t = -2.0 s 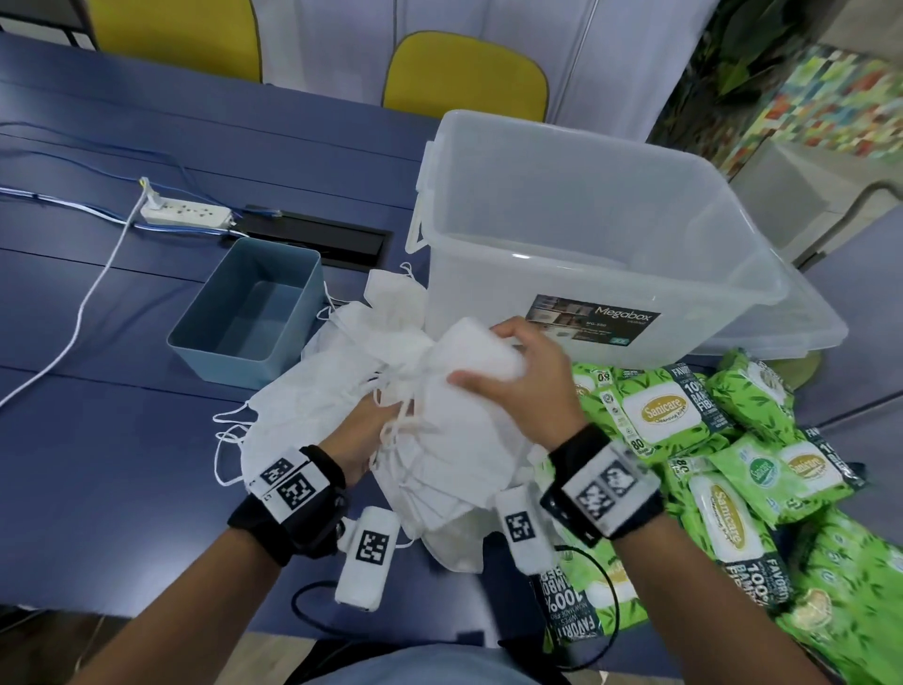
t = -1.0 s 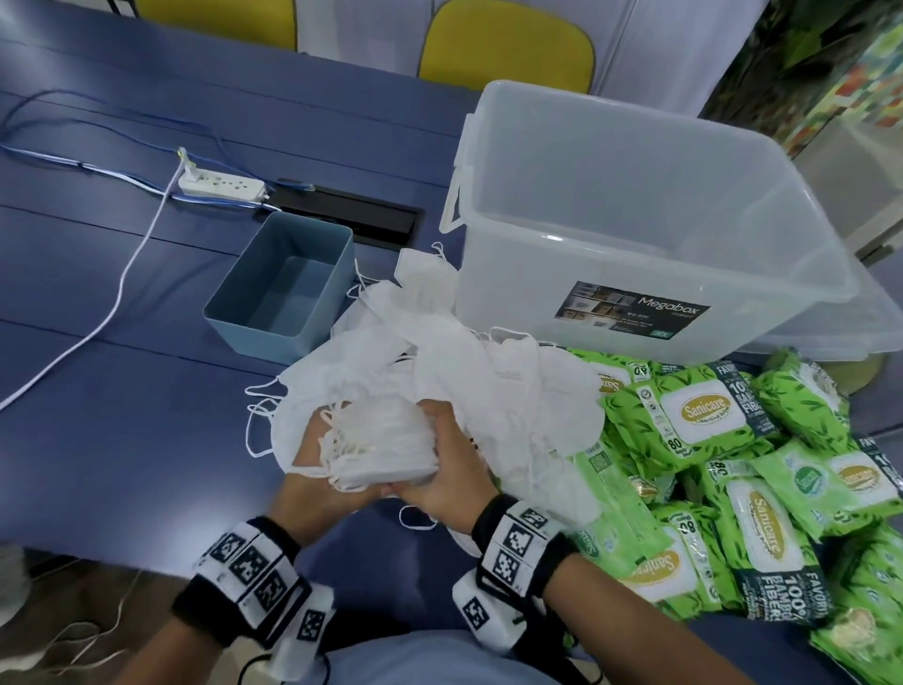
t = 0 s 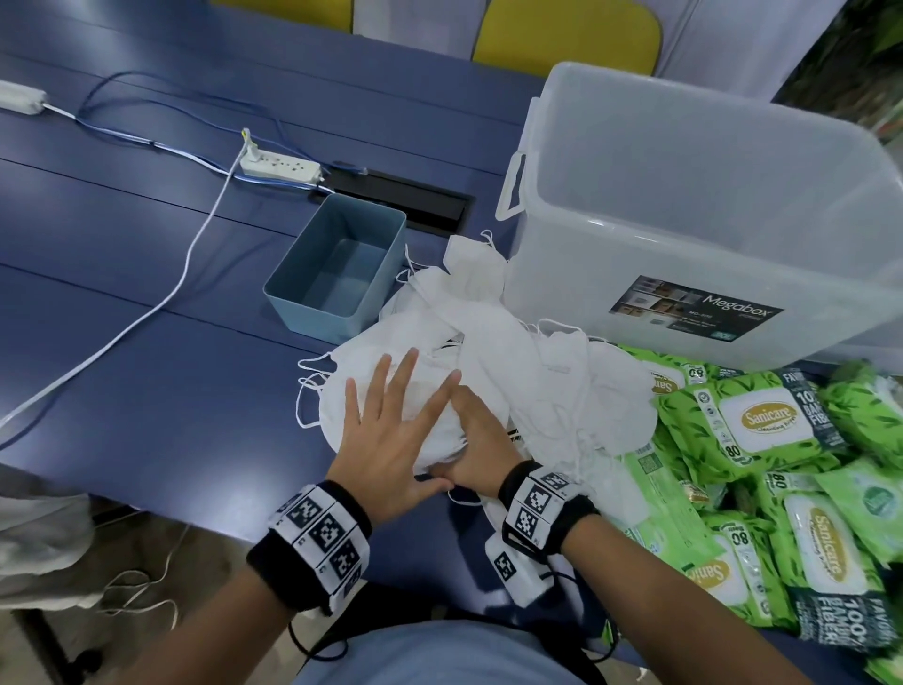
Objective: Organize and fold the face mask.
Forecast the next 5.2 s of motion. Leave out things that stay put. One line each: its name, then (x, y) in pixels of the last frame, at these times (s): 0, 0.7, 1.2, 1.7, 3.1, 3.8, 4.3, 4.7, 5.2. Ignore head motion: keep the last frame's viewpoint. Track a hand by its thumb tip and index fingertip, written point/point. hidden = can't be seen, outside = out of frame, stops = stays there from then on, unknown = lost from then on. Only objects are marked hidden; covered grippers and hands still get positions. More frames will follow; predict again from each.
stack of white folded face masks: (435, 431) (427, 418) (420, 405) (410, 415) (411, 430) (405, 431) (408, 426) (373, 395) (346, 412)
left hand: (453, 495)/(449, 369) (432, 462)/(402, 382) (422, 453)/(445, 381) (425, 447)/(388, 382) (421, 469)/(356, 380) (417, 462)/(374, 371) (419, 470)/(396, 384) (379, 425)/(313, 367) (348, 403)/(353, 385)
right hand: (420, 465)/(433, 392) (418, 453)/(438, 382) (417, 449)/(419, 379) (407, 453)/(431, 387) (428, 466)/(430, 408) (401, 464)/(414, 405) (401, 459)/(421, 405) (371, 422)/(404, 381) (342, 412)/(363, 382)

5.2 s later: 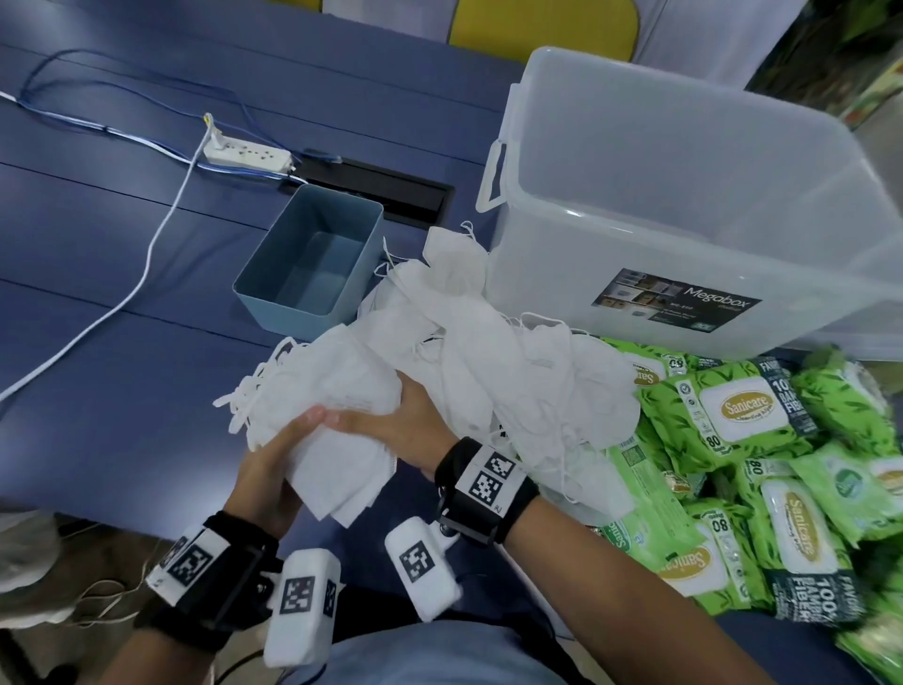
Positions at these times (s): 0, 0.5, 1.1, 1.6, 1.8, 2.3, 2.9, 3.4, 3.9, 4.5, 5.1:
stack of white folded face masks: (325, 417) (359, 375) (372, 366) (385, 350) (367, 366) (345, 397) (256, 434) (205, 423) (189, 422) (171, 422) (211, 409)
white folded face mask: (593, 388) (575, 366) (626, 328) (593, 330) (553, 339) (344, 393) hidden hidden hidden hidden hidden
white folded face mask: (320, 390) (320, 390) (320, 390) (320, 390) (320, 390) (320, 390) (320, 390) (320, 390) (267, 380) (287, 404) (322, 404)
left hand: (326, 410)/(332, 387) (360, 355)/(355, 343) (369, 355)/(370, 342) (393, 338)/(378, 317) (368, 353)/(354, 339) (342, 390)/(343, 382) (277, 431)/(273, 418) (207, 421)/(200, 403) (187, 420)/(181, 406) (170, 420)/(166, 407) (212, 407)/(205, 391)
right hand: (320, 418)/(342, 384) (542, 379)/(585, 373) (654, 340)/(644, 336) (617, 338)/(613, 330) (576, 341)/(576, 350) (377, 377)/(397, 390) (284, 425)/(303, 413) (390, 422)/(375, 371) (372, 386)/(344, 369) (320, 410)/(378, 373) (387, 405)/(416, 382)

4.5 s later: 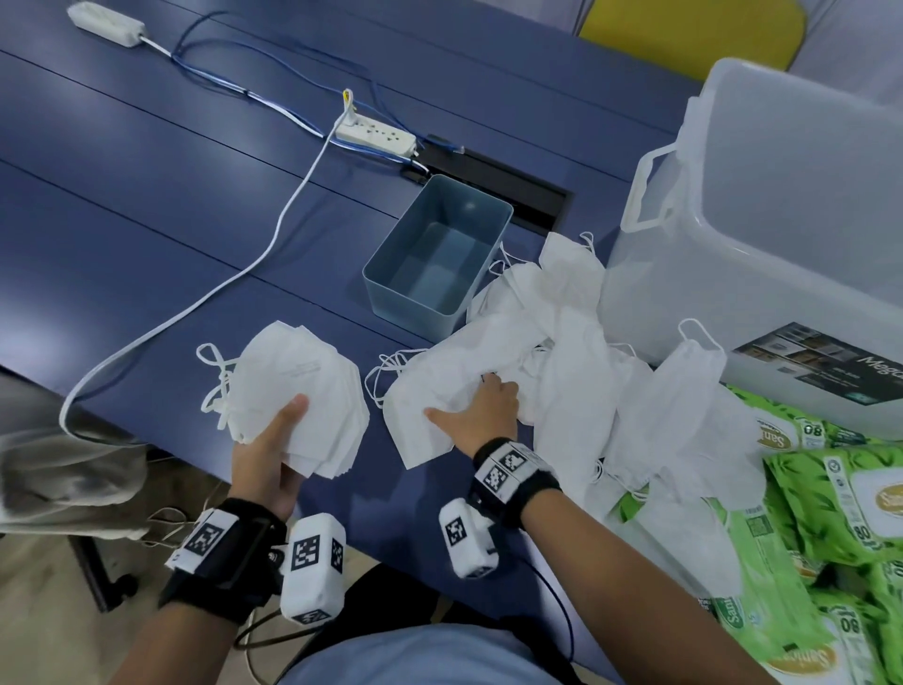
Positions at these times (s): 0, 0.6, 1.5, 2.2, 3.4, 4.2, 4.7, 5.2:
stack of white folded face masks: (296, 397) (332, 391) (579, 415) (603, 397) (622, 412) (626, 396) (576, 430) (493, 451)
white folded face mask: (430, 410) (495, 432) (638, 406) (647, 413) (682, 429) (678, 403) hidden hidden
left hand: (300, 396)/(291, 380) (337, 390)/(326, 370) (581, 392)/(555, 354) (563, 402)/(572, 390) (618, 393)/(578, 360) (628, 403)/(594, 358) (541, 455)/(517, 353) (485, 501)/(474, 374)
right hand: (426, 408)/(482, 378) (509, 422)/(532, 400) (647, 393)/(681, 387) (660, 396)/(674, 394) (724, 469)/(703, 455) (684, 399)/(724, 396) (584, 433)/(624, 384) (487, 499)/(508, 418)

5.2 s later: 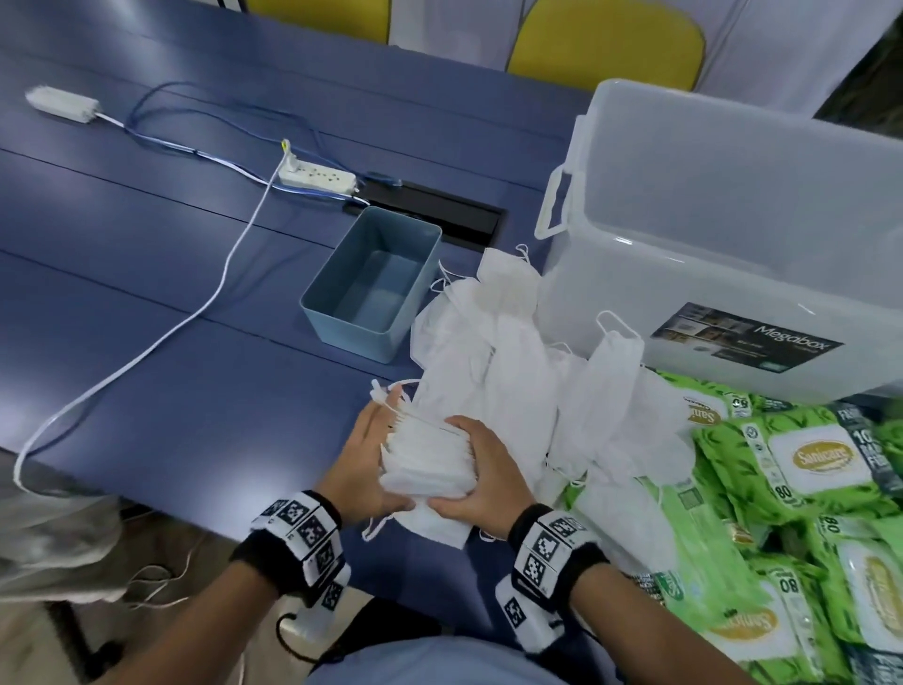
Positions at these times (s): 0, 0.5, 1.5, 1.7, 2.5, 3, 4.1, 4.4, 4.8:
stack of white folded face masks: (427, 455) (446, 413) (486, 395) (467, 403) (430, 447) (435, 448) (447, 357) (434, 352) (388, 341)
left hand: (424, 504)/(403, 384) (456, 453)/(417, 367) (484, 475)/(472, 349) (440, 466)/(396, 309) (421, 488)/(413, 421) (428, 474)/(405, 430) (439, 362)/(437, 318) (432, 365)/(420, 322) (392, 350)/(385, 313)
right hand: (425, 502)/(442, 423) (446, 410)/(469, 384) (474, 396)/(513, 361) (464, 421)/(503, 339) (442, 484)/(450, 399) (449, 483)/(457, 415) (441, 389)/(449, 350) (469, 379)/(489, 370) (584, 411)/(614, 382)

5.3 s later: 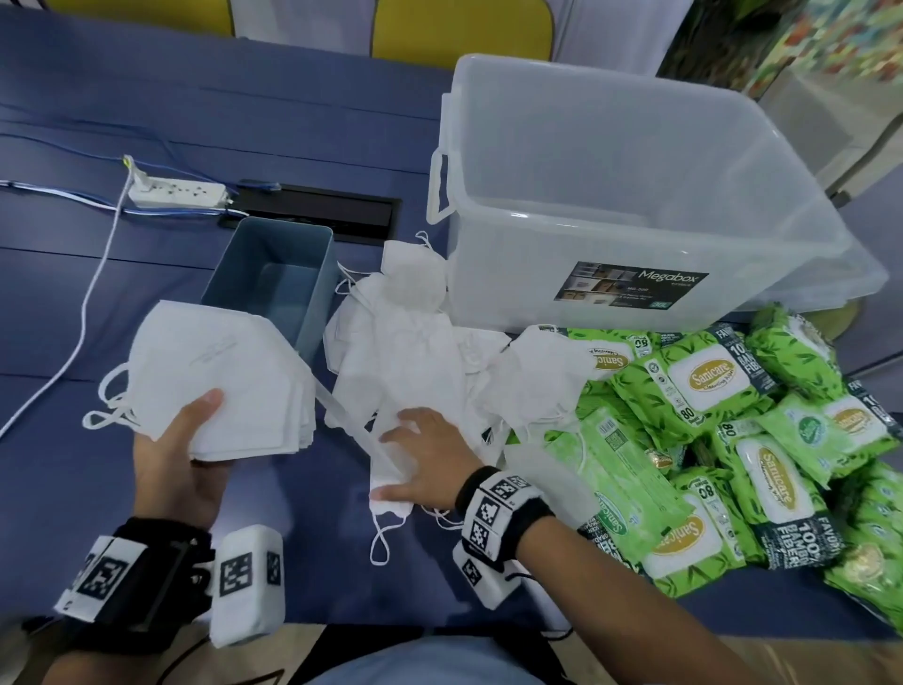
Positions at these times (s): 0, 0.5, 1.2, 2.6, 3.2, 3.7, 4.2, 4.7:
stack of white folded face masks: (219, 381) (229, 386) (235, 379) (394, 396) (410, 386) (403, 396) (335, 425) (192, 429)
long white face mask: (378, 452) (300, 529) stops
white folded face mask: hidden hidden (513, 347) (471, 339) (434, 370) (413, 378) hidden hidden
left hand: (211, 394)/(204, 357) (226, 402)/(220, 366) (232, 388)/(227, 355) (393, 399)/(357, 358) (395, 402)/(369, 358) (397, 412)/(377, 373) (339, 428)/(332, 397) (185, 432)/(198, 406)
right hand: (372, 491)/(382, 435) (412, 404)/(426, 357) (437, 376)/(459, 335) (486, 364)/(489, 347) (434, 383)/(467, 326) (402, 387)/(446, 350) (346, 420)/(365, 364) (358, 385)/(355, 308)

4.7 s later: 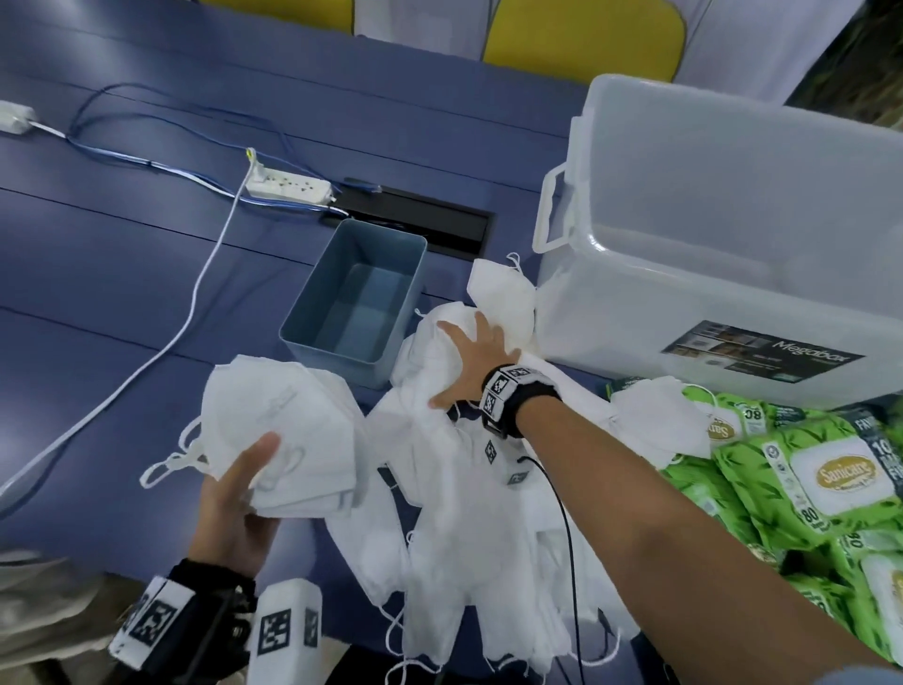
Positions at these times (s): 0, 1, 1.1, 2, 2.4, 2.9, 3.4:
stack of white folded face masks: (282, 435) (300, 422) (298, 429) (310, 430) (371, 425) (303, 456) (379, 419)
white folded face mask: (440, 346) (480, 371) (446, 355) (525, 400) (478, 323) (471, 313) (476, 360)
white folded face mask: (504, 295) (504, 295) (504, 295) (504, 295) (504, 295) (482, 303) (498, 360)
left hand: (276, 438)/(290, 412) (288, 423)/(300, 398) (289, 430)/(300, 403) (305, 433)/(310, 397) (364, 424)/(361, 386) (298, 463)/(290, 419) (390, 415)/(371, 378)
right hand: (433, 406)/(440, 325) (465, 383)/(465, 382) (442, 356)/(445, 339) (517, 411)/(521, 407) (490, 315)/(490, 317) (492, 304)/(502, 278) (516, 369)/(519, 360)

